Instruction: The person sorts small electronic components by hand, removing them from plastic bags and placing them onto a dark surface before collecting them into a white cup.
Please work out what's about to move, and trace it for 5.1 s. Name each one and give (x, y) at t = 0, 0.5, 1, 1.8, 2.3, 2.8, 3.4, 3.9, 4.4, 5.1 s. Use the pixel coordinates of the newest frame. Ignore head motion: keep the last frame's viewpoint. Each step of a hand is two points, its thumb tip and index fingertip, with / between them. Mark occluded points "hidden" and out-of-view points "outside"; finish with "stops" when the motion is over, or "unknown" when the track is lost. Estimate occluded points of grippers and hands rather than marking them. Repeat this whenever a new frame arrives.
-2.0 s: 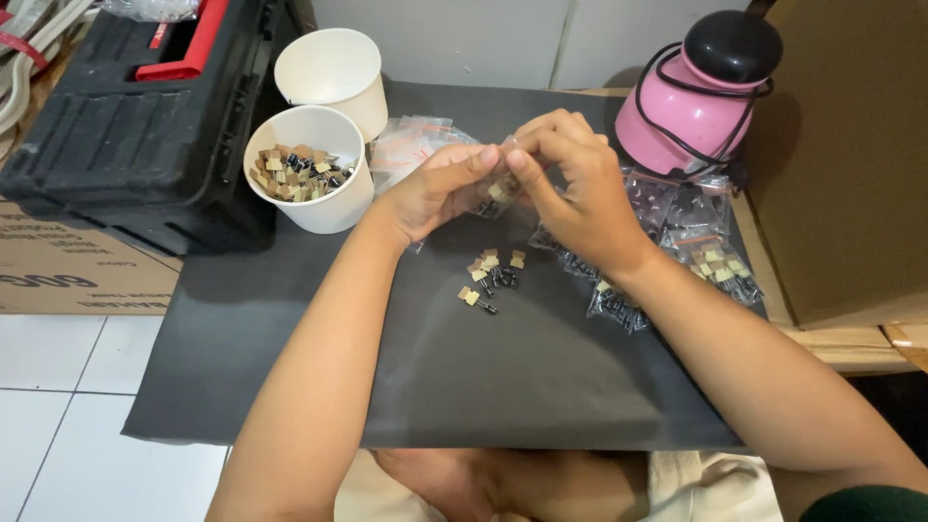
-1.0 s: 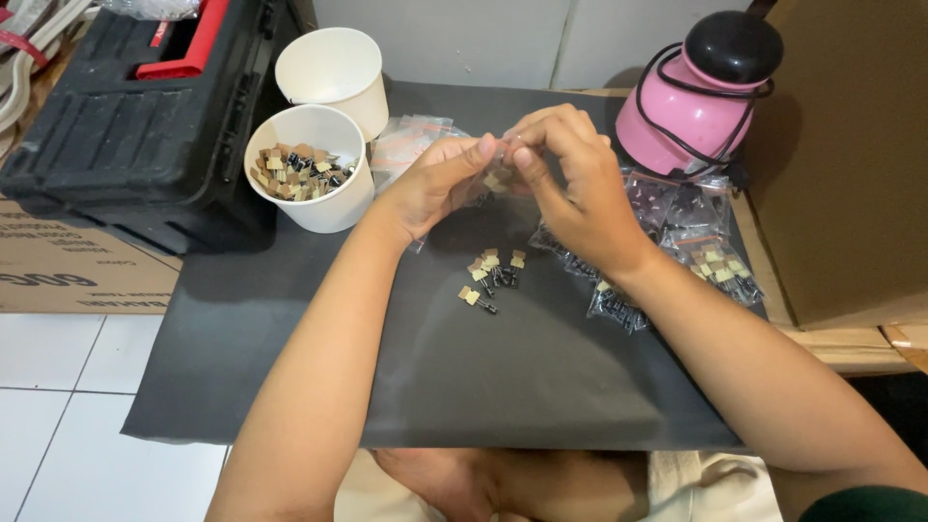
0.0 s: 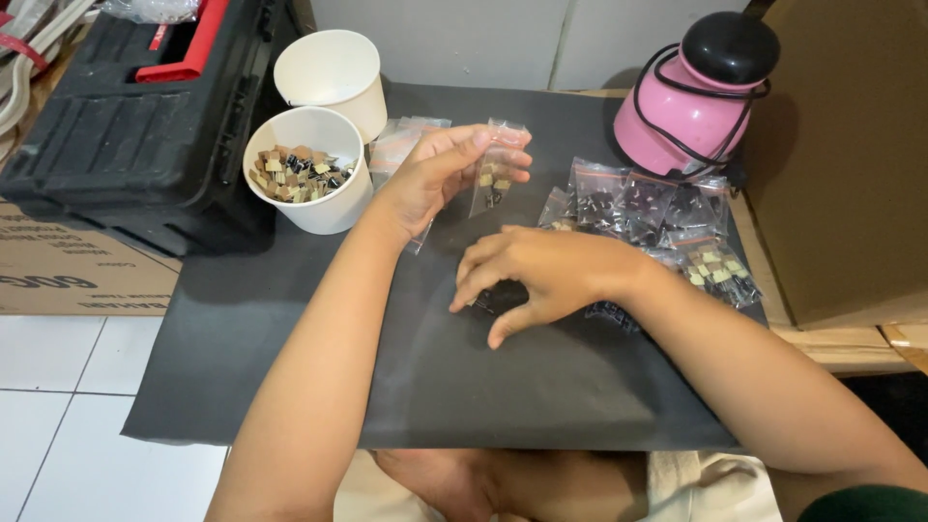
tan circuit piece with black capacitors: (475, 291) (477, 283) (504, 170) (535, 129) (537, 129) (526, 124) (523, 121) (520, 148) hidden hidden
left hand: (485, 132)/(521, 139) (487, 135)/(524, 138) (488, 132)/(522, 132) (493, 148)/(533, 151) (496, 152)/(538, 151) (497, 154)/(540, 150) (488, 138)/(527, 143) (499, 149)/(530, 162) (507, 157)/(526, 149) (504, 146)/(526, 137)
right hand: (484, 346)/(455, 306) (485, 294)/(467, 289) (507, 169)/(513, 107) (561, 111)/(559, 104) (551, 115)/(563, 114) (542, 124)/(552, 119) (541, 131)/(534, 128) (524, 140)/(527, 123) (504, 161)/(513, 143) (511, 150)/(508, 123)

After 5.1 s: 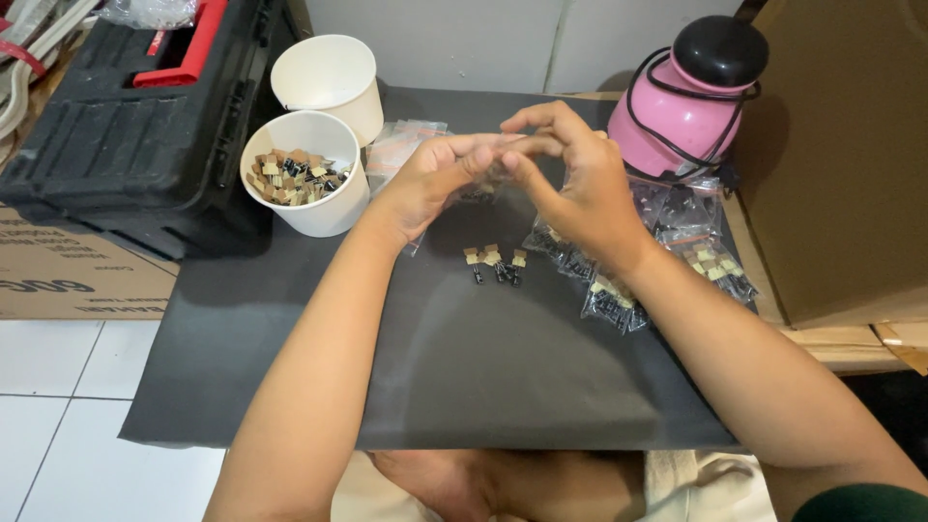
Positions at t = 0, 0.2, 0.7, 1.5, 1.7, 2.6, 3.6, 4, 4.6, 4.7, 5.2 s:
small clear zip bag of components: (487, 174) (498, 166) (485, 183) (493, 191) (493, 197) (488, 214) (487, 214) (473, 206) (472, 196) stops
left hand: (500, 148)/(522, 139) (507, 181)/(530, 153) (481, 138)/(513, 155) (486, 147)/(509, 154) (484, 144)/(512, 159) (483, 151)/(492, 179) (491, 163)/(497, 185) (492, 162)/(504, 169) (472, 126)/(499, 200) (472, 122)/(494, 196) (465, 119)/(510, 192)
right hand: (507, 152)/(504, 125) (509, 141)/(523, 120) (505, 156)/(511, 126) (492, 167)/(499, 146) (496, 165)/(503, 149) (491, 182)/(487, 175) (487, 187)/(485, 182) (487, 186)/(487, 173) (484, 185)/(497, 163) (483, 187)/(501, 161) (483, 177)/(480, 163)

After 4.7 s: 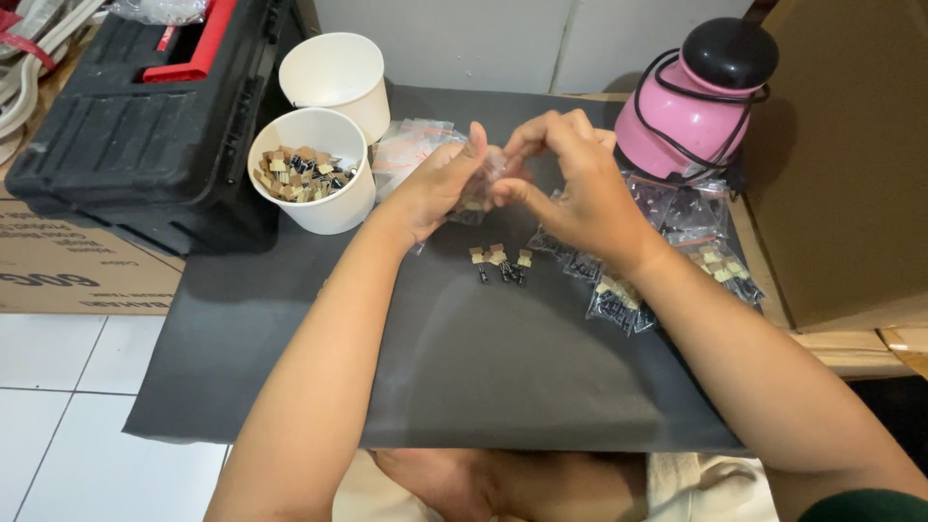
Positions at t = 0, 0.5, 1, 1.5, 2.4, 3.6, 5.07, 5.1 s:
small clear zip bag of components: (477, 193) (480, 194) (456, 170) (456, 167) (488, 158) (490, 159) (496, 199) (496, 199)
tan circuit piece with black capacitors: (478, 262) (478, 262) (478, 262) (481, 262) (480, 279) (515, 135) hidden hidden
left hand: (480, 121)/(500, 196) (472, 118)/(516, 192) (437, 91)/(495, 164) (441, 122)/(500, 137) (474, 117)/(514, 106) (475, 120)/(516, 110) (515, 168)/(537, 151) (515, 168)/(538, 151)
right hand: (490, 186)/(508, 160) (490, 176)/(487, 163) (489, 291)/(472, 261) (480, 288)/(476, 260) (475, 289)/(482, 279) (520, 135)/(517, 134) (505, 171)/(505, 159) (506, 171)/(505, 159)

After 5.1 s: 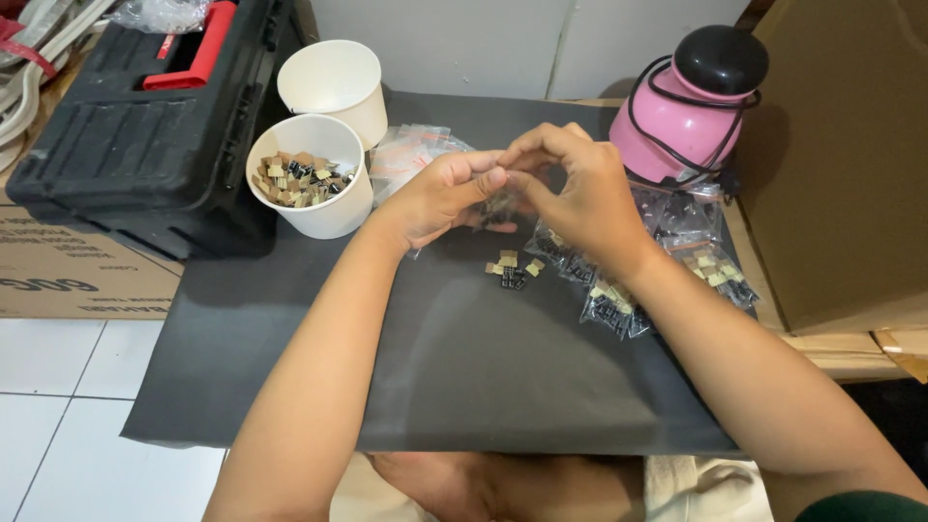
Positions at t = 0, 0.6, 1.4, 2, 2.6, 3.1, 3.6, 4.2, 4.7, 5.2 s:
small clear zip bag of components: (493, 203) (492, 193) (491, 201) (489, 200) (485, 202) (488, 201) (471, 166) stops
tan circuit piece with black capacitors: (508, 265) (508, 265) (508, 265) (508, 265) (508, 265) (508, 265) (499, 269) (489, 274) (484, 273) (491, 269)
tan circuit piece with black capacitors: (499, 271) (499, 271) (499, 271) (499, 271) (499, 271) (499, 271) (499, 271) (484, 282) (481, 283) (451, 286)
left hand: (512, 173)/(535, 156) (497, 151)/(527, 155) (502, 148)/(529, 167) (503, 146)/(532, 165) (506, 151)/(529, 176) (507, 151)/(530, 174) (462, 113)/(507, 143) (467, 118)/(505, 122) (475, 128)/(510, 127) (473, 124)/(513, 129)
right hand: (503, 176)/(502, 164) (502, 165)/(496, 150) (496, 191)/(494, 153) (496, 185)/(490, 147) (499, 196)/(489, 154) (508, 192)/(489, 155) (505, 270)/(509, 247) (510, 295)/(493, 273) (500, 292)/(501, 282) (493, 245)/(494, 243)

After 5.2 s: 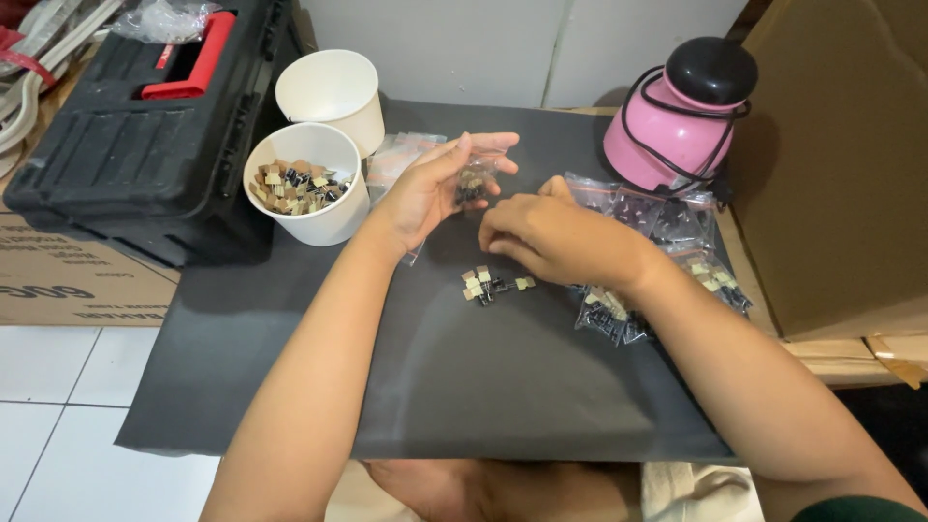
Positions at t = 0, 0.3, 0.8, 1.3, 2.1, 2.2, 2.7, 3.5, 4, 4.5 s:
small clear zip bag of components: (474, 178) (475, 178) (474, 179) (477, 176) (481, 187) (484, 190) (490, 204) stops
tan circuit piece with black capacitors: (487, 277) (487, 277) (483, 281) (481, 297) (509, 148) (517, 139) (501, 176) hidden hidden hidden
left hand: (469, 134)/(509, 139) (470, 132)/(509, 141) (472, 135)/(510, 142) (458, 122)/(509, 142) (466, 132)/(515, 149) (474, 136)/(521, 153) (491, 162)/(524, 168) (507, 219)/(533, 176) (511, 217)/(529, 176) (504, 201)/(520, 167)
right hand: (489, 254)/(490, 251) (491, 258)/(487, 259) (485, 287)/(478, 277) (488, 295)/(484, 286) (524, 141)/(529, 133) (533, 133)/(539, 127) (502, 167)/(498, 166) (517, 159)/(519, 153) (516, 176)/(513, 168) (504, 186)/(505, 172)

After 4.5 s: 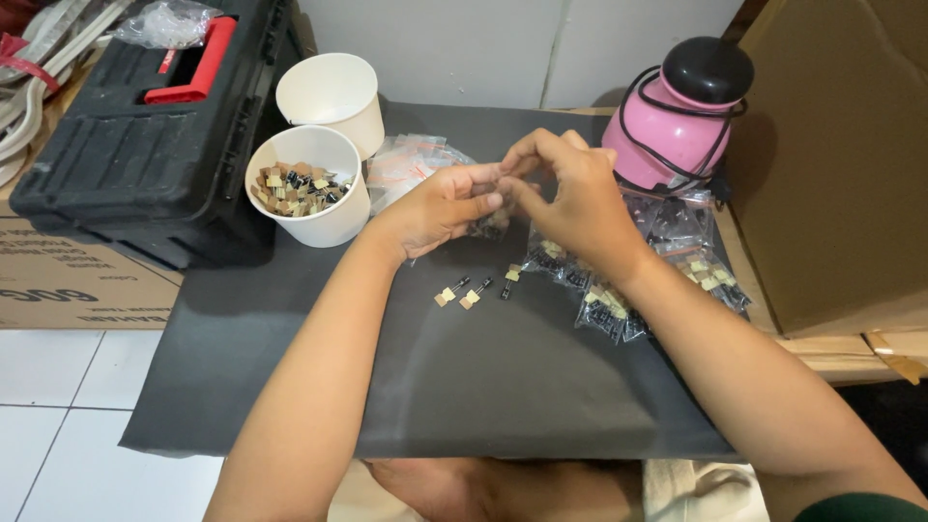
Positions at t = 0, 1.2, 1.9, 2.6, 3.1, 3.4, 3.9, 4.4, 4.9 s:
small clear zip bag of components: (490, 207) (484, 207) (475, 200) (456, 158) (452, 152) (456, 152) (470, 159) (476, 168) (486, 177)
tan circuit piece with black capacitors: (474, 294) (474, 294) (474, 294) (474, 294) (478, 285) (488, 256) (503, 220) (518, 181) (535, 139)
left hand: (504, 201)/(520, 167) (490, 176)/(511, 161) (473, 140)/(514, 193) (429, 115)/(492, 140) (434, 115)/(485, 122) (434, 116)/(483, 122) (450, 122)/(489, 131) (463, 128)/(503, 144) (480, 148)/(519, 156)
right hand: (504, 186)/(504, 172) (494, 193)/(482, 169) (489, 192)/(497, 148) (474, 307)/(462, 284) (491, 285)/(450, 258) (492, 264)/(454, 242) (481, 215)/(479, 191) (483, 173)/(488, 154) (545, 130)/(556, 101)

